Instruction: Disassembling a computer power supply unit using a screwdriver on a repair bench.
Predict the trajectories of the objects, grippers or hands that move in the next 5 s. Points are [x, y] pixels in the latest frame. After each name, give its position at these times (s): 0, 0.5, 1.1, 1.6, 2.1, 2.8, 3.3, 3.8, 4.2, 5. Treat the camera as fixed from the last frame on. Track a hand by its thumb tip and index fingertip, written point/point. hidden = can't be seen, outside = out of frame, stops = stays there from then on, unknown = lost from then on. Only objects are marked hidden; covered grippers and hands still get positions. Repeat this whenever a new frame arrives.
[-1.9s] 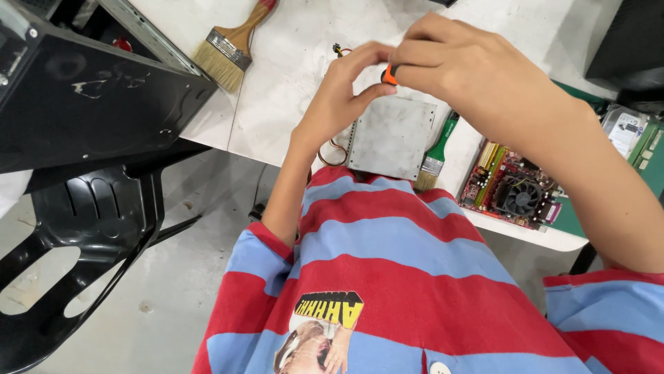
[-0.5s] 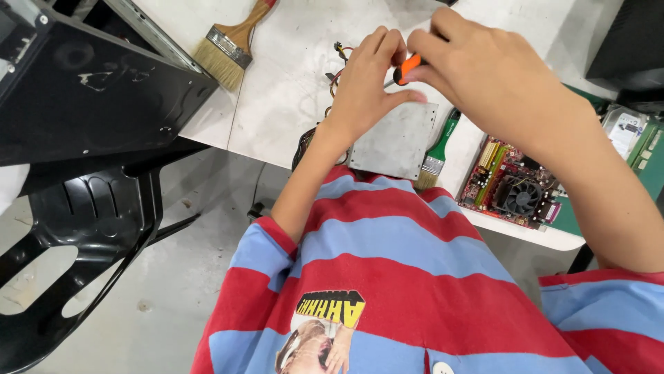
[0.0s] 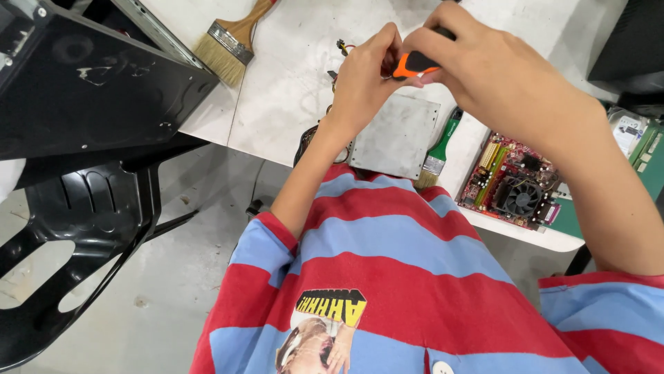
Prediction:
orange and black long screwdriver: [411, 65] [504, 77] [576, 214] [557, 314] [548, 314] [621, 234] [415, 179] [413, 175] [426, 164] [436, 165]
small screw: hidden [374, 93] [478, 130] [538, 91] [529, 94] hidden hidden hidden hidden hidden
left hand: [432, 83]/[395, 62] [380, 73]/[383, 71] [477, 128]/[483, 133] [542, 91]/[540, 98] [533, 93]/[534, 96] [420, 150]/[421, 144] [361, 169]/[349, 155] [362, 167]/[352, 153] stops
right hand: [430, 76]/[414, 56] [541, 77]/[550, 49] [628, 251]/[624, 232] [575, 357]/[570, 345] [566, 354]/[560, 344] outside [433, 177]/[454, 165] [448, 167]/[464, 157] [476, 150]/[480, 148] [488, 153]/[492, 153]

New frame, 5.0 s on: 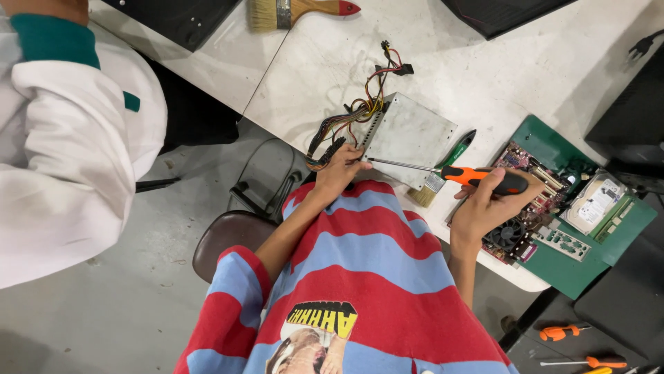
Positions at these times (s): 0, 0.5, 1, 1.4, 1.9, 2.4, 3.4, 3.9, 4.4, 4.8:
orange and black long screwdriver: [453, 173] [451, 170] [449, 171] [446, 174] [439, 176] [402, 169] [378, 160] [386, 162] [384, 151] [397, 168]
left hand: [377, 161]/[366, 151] [375, 162]/[365, 151] [374, 162]/[364, 152] [376, 161]/[365, 152] [372, 163]/[364, 151] [372, 166]/[361, 154] [382, 169]/[395, 151] [395, 169]/[403, 143] [411, 163]/[373, 143] [405, 183]/[413, 164]
right hand: [505, 172]/[508, 173] [504, 167]/[507, 168] [499, 169]/[505, 171] [499, 175]/[505, 175] [484, 173]/[493, 175] [416, 156]/[433, 167] [425, 176]/[377, 176] [412, 176]/[406, 187] [384, 158]/[411, 138] [491, 193]/[403, 162]

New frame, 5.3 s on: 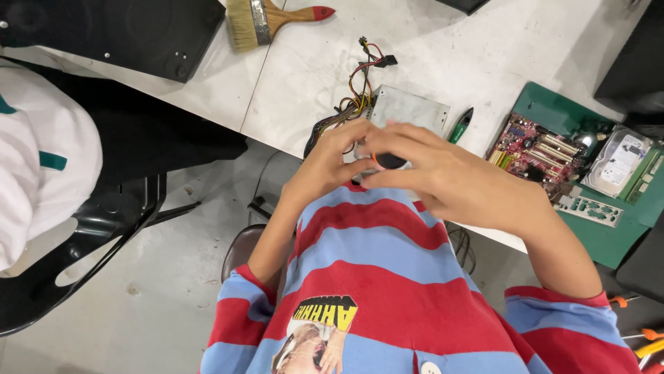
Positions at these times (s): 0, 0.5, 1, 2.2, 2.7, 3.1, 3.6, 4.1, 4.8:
orange and black long screwdriver: [384, 160] [381, 159] [377, 156] [397, 165] [396, 176] [413, 168] [492, 207] [484, 183] [466, 168]
power supply unit with cables: [405, 123] [405, 123] [405, 123] [405, 128] [403, 134] [401, 135] [407, 136] [440, 132] [437, 122]
small screw: hidden hidden hidden hidden hidden hidden [371, 174] [428, 169] [463, 156]
left hand: [387, 162]/[375, 155] [370, 169]/[389, 147] [386, 159]/[393, 150] [358, 152]/[366, 150] [356, 158]/[359, 151] [355, 157]/[356, 151] [374, 180]/[369, 173] [438, 172]/[429, 170] [466, 158]/[472, 149]
right hand: [428, 186]/[367, 185] [424, 177]/[361, 188] [394, 182]/[391, 189] [415, 198]/[382, 200] [398, 196]/[385, 200] [403, 184]/[403, 163] [520, 219]/[526, 203] [463, 199]/[489, 194] [461, 165]/[475, 152]

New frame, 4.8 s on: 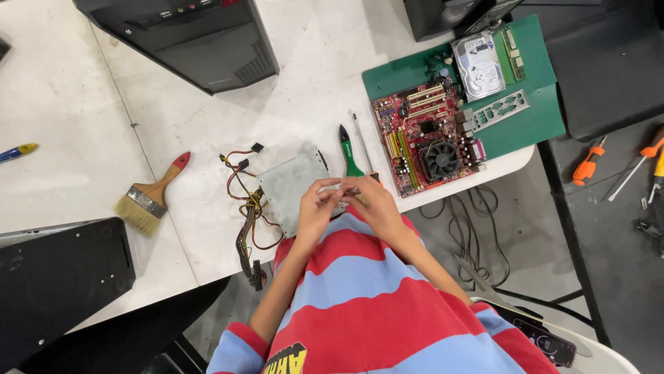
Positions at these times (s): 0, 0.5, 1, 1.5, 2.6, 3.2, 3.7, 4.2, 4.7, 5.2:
power supply unit with cables: [296, 190] [296, 189] [293, 186] [292, 189] [296, 217] [273, 214] [276, 197] [286, 193] stops
grey metal power supply cover: [296, 190] [296, 190] [296, 190] [296, 190] [303, 210] [296, 195] [294, 202] [302, 199] [294, 194] [283, 205]
small screw: [341, 189] [388, 98] [379, 83] [377, 83] hidden hidden hidden hidden hidden hidden
left hand: [342, 191]/[342, 180] [306, 177]/[287, 154] [301, 171]/[288, 153] [300, 173]/[287, 155] [244, 192]/[242, 178] [240, 201]/[241, 183] [235, 206]/[251, 192] [285, 213]/[281, 206] [295, 192]/[293, 198] [305, 190]/[298, 194]
right hand: [342, 200]/[340, 186] [383, 100]/[387, 92] [382, 83]/[385, 69] [380, 83]/[389, 66] [324, 247]/[257, 202] [310, 242]/[272, 169] [293, 252]/[298, 153] [317, 247]/[321, 151] [314, 241]/[312, 152] [315, 249]/[295, 168]

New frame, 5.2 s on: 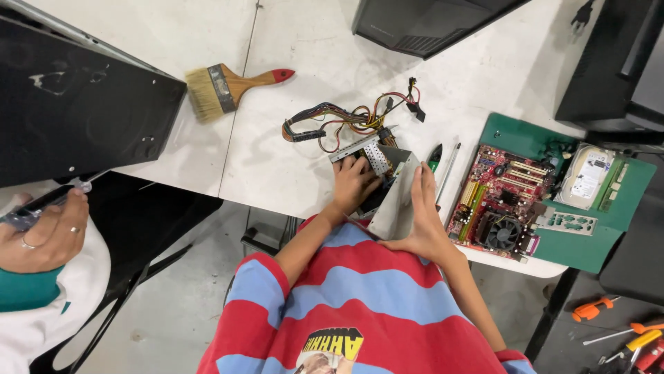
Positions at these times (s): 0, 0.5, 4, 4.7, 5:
orange and black long screwdriver: [447, 179] [447, 179] [447, 179] [449, 218] [446, 206]
power supply unit with cables: [368, 168] [368, 172] [382, 177] [387, 190] [382, 185]
grey metal power supply cover: [395, 197] [414, 205] [625, 146] stops
left hand: [381, 179]/[372, 178] [378, 186]/[371, 183] outside [378, 217]/[361, 191] [390, 239]/[388, 207]
right hand: [376, 246]/[417, 166] [394, 256]/[451, 180] [389, 194]/[446, 179] [429, 219]/[444, 214] [428, 218]/[442, 207]

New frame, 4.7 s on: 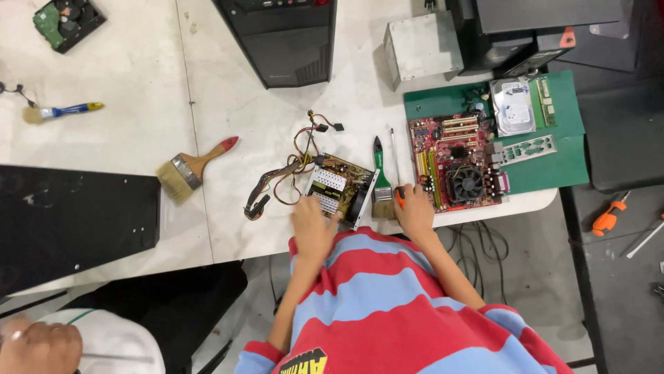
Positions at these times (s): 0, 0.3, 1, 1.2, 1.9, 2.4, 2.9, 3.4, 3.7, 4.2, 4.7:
orange and black long screwdriver: [399, 189] [398, 182] [418, 230] [417, 237] [413, 245] [415, 238] [422, 239] [408, 245] [407, 248] [402, 249] [415, 238]
power supply unit with cables: [338, 190] [337, 189] [340, 185] [346, 186] [350, 190] [348, 192] [356, 192] [347, 193] stops
left hand: [342, 215]/[318, 201] [366, 232]/[352, 205] [331, 188]/[334, 170] [335, 192]/[342, 175] [338, 198]/[346, 184] [336, 199]/[344, 186] [350, 199]/[349, 183] [338, 200]/[339, 187] [344, 202]/[345, 185] [341, 199]/[342, 185] [350, 202]/[349, 188]
right hand: [394, 201]/[404, 191] [398, 202]/[404, 187] [418, 248]/[420, 233] [416, 253]/[419, 235] [415, 261]/[414, 246] [420, 259]/[410, 242] [418, 253]/[419, 238] [407, 261]/[408, 243] [406, 262]/[408, 244] [406, 266]/[405, 247] [421, 252]/[415, 243]

